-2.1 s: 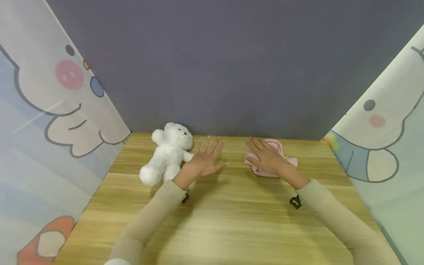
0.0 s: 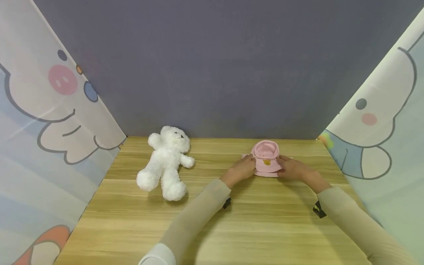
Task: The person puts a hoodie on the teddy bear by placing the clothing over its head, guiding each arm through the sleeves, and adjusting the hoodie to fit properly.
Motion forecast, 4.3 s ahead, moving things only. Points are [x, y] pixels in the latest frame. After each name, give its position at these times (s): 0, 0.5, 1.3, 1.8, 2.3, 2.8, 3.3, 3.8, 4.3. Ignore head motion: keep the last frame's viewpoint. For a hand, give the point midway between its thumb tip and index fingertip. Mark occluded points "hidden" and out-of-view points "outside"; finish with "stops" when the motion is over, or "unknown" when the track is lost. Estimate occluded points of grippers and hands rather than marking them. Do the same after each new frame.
small pink hoodie: [267, 160] [265, 158] [266, 158] [266, 157] [265, 155] [264, 157] [253, 157] [237, 149] [226, 142]
left hand: [257, 166] [255, 167] [252, 168] [253, 167] [252, 166] [248, 161] [243, 147] [228, 135] [216, 127]
right hand: [280, 166] [279, 168] [279, 167] [279, 166] [279, 164] [275, 166] [258, 169] [244, 157] [234, 147]

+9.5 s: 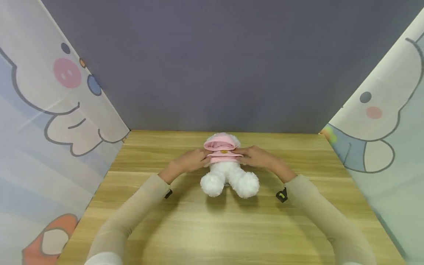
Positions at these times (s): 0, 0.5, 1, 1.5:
small pink hoodie: [223, 150] [222, 152] [225, 140] [230, 120]
left hand: [212, 158] [209, 162] [209, 136] [218, 111]
right hand: [234, 157] [235, 158] [241, 135] [248, 114]

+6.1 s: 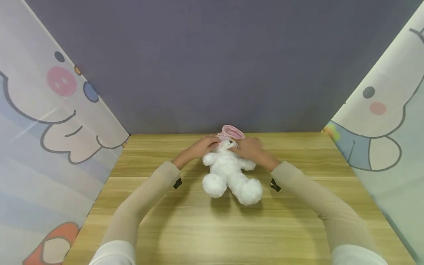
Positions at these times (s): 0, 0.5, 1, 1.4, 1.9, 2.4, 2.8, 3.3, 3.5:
small pink hoodie: [229, 135] [227, 140] [226, 138] [224, 140] [224, 139] [220, 137] [225, 137] [221, 136] [226, 138]
left hand: [220, 146] [217, 152] [216, 148] [220, 156] [216, 151] [216, 147] [222, 149] stops
right hand: [232, 147] [234, 151] [226, 149] [233, 150] [227, 147] [224, 141] [227, 142] [226, 142] [227, 138]

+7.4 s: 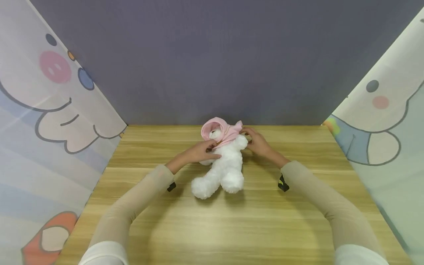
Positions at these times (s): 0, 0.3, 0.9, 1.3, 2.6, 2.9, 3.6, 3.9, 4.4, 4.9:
white teddy bear: [229, 158] [227, 159] [223, 151] [229, 155] [233, 154] [232, 158] [237, 155] [232, 152] [226, 155] [219, 153]
small pink hoodie: [225, 133] [219, 133] [219, 128] [228, 132] [239, 126] [239, 126] [238, 124] [232, 125] [227, 132] [219, 136]
left hand: [217, 156] [212, 157] [213, 147] [220, 146] [224, 132] [225, 130] [224, 139] [212, 137] [219, 139] [207, 148]
right hand: [243, 139] [235, 135] [237, 136] unknown

